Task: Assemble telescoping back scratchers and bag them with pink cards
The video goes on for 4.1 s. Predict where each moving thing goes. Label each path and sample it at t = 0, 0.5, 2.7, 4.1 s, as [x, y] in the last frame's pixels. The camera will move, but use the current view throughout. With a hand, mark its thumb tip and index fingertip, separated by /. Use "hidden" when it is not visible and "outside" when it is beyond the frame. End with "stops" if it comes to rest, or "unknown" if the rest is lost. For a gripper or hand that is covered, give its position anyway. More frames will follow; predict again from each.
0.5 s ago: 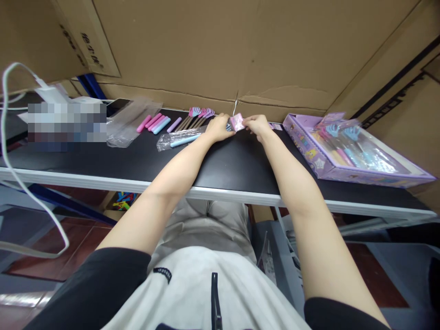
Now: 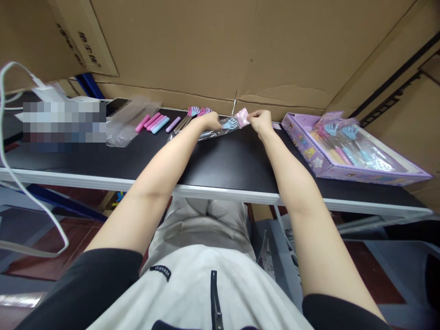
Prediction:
blue back scratcher in clear bag with pink card: [210, 130] [206, 111] [193, 108] [196, 114]
left hand: [220, 133]/[220, 128] [210, 116]/[205, 109] unknown
right hand: [247, 119]/[246, 118] [232, 102]/[234, 102] [227, 121]/[229, 126] [219, 128]/[218, 117]

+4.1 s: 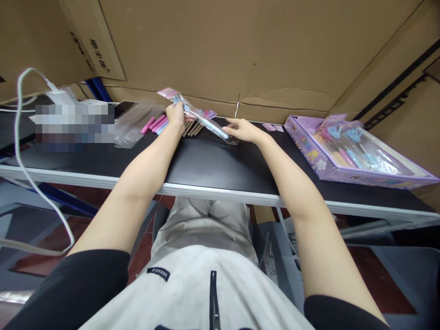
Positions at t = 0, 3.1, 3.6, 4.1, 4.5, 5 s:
blue back scratcher in clear bag with pink card: [199, 116] [331, 151] stops
telescoping metal back scratcher with blue claw: hidden [192, 121] [192, 121] [193, 121] [193, 120] [221, 128]
left hand: [184, 102]/[186, 102] [186, 99]/[184, 96] [189, 116]/[191, 109] [193, 131]/[192, 122] [191, 129]/[191, 122] [218, 132]/[211, 130]
right hand: [222, 130]/[221, 120] [234, 133]/[232, 128] [233, 137]/[230, 136] [233, 138]/[230, 136] [233, 137]/[230, 137] [228, 134]/[224, 121]

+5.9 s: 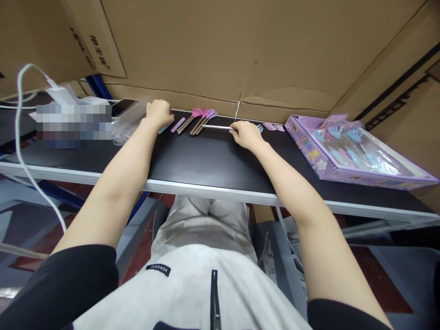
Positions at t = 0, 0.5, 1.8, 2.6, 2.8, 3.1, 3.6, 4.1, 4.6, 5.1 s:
telescoping metal back scratcher with blue claw: [231, 128] [232, 128] [234, 125] [234, 125] [234, 125] [233, 126] [232, 113] [229, 125] [228, 130] [238, 124]
light blue handle grip: [164, 128] [170, 122] [197, 123] [206, 121] [209, 123] [214, 126] [202, 110] [205, 124] [208, 123] [227, 133]
left hand: [172, 120]/[173, 118] [178, 121]/[170, 119] [204, 125]/[197, 124] [211, 122]/[204, 122] unknown
right hand: [232, 131]/[228, 130] [233, 131]/[229, 130] [232, 129]/[230, 126] [231, 126]/[229, 130] [228, 128]/[226, 132] [227, 128]/[224, 130] [234, 114]/[231, 117] [229, 126]/[228, 131] [228, 132]/[229, 137] [240, 125]/[233, 121]

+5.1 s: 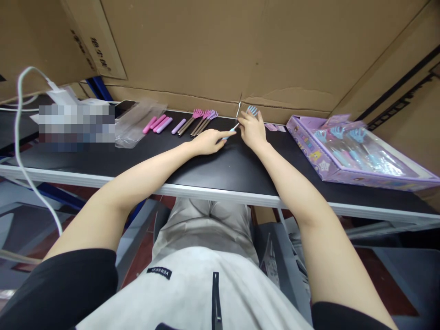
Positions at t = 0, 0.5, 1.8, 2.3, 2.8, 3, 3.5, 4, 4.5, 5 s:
telescoping metal back scratcher with blue claw: [239, 125] [237, 128] [236, 132] [236, 132] [236, 125] [242, 113] [238, 112] [230, 115] [235, 105] [234, 103]
light blue handle grip: [228, 134] [234, 140] [232, 141] [232, 142] [225, 134] [227, 121] [220, 119] [209, 124] [191, 114] [198, 117]
left hand: [224, 141]/[233, 133] [232, 147]/[237, 136] [217, 134]/[220, 122] [232, 141]/[231, 138] [233, 132]/[231, 129] [235, 123]/[233, 120] [227, 122]/[226, 121] [221, 126]/[217, 126] [206, 117]/[202, 117] unknown
right hand: [241, 125]/[234, 121] [240, 125]/[235, 128] [246, 133]/[245, 132] [248, 134]/[248, 132] [248, 128]/[246, 131] [245, 113]/[239, 122] [244, 96]/[243, 110] [236, 100]/[240, 113] [265, 87]/[261, 102] [283, 94]/[284, 102]

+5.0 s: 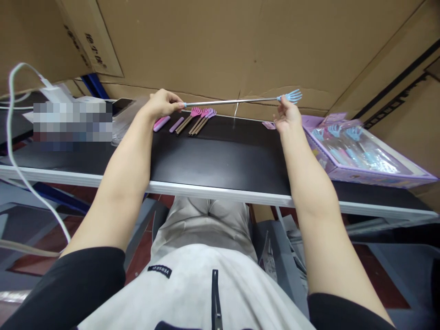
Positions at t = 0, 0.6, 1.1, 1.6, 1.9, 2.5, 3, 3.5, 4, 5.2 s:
telescoping metal back scratcher with blue claw: [232, 102] [231, 113] [231, 105] [233, 102] [235, 108] [225, 117] [227, 111] [234, 101] [232, 109] [235, 119]
light blue handle grip: [196, 116] [205, 120] [201, 113] [174, 107] [178, 113] [202, 121] [205, 117] [174, 109] [185, 116] [238, 131]
right hand: [281, 93]/[282, 101] [242, 97]/[243, 111] [253, 89]/[250, 104] [284, 99]/[282, 102] [279, 99]/[275, 106] [236, 105]/[232, 113] [240, 100]/[236, 106] [283, 95]/[280, 97] [267, 101]/[262, 103] [236, 118]/[235, 114]

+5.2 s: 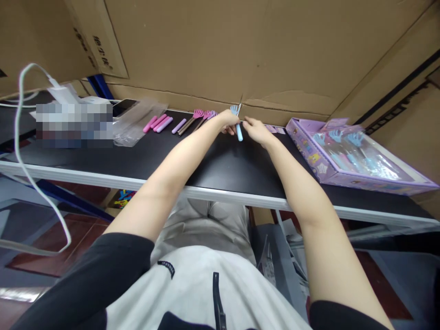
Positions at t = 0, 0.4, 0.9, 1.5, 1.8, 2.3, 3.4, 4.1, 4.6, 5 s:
empty clear plastic bag: hidden hidden hidden hidden hidden hidden [210, 93] [199, 105] [188, 110] [189, 116]
left hand: [239, 126]/[240, 128] [239, 131]/[237, 135] [238, 132]/[237, 137] [229, 136]/[231, 130] [155, 105]/[153, 97] unknown
right hand: [238, 120]/[236, 116] [238, 142]/[236, 129] [237, 141]/[235, 137] [240, 141]/[239, 140] [240, 141]/[239, 138] [243, 139]/[239, 131] [212, 116]/[214, 87] [233, 119]/[232, 118] [225, 120]/[229, 121] [212, 118]/[228, 124]

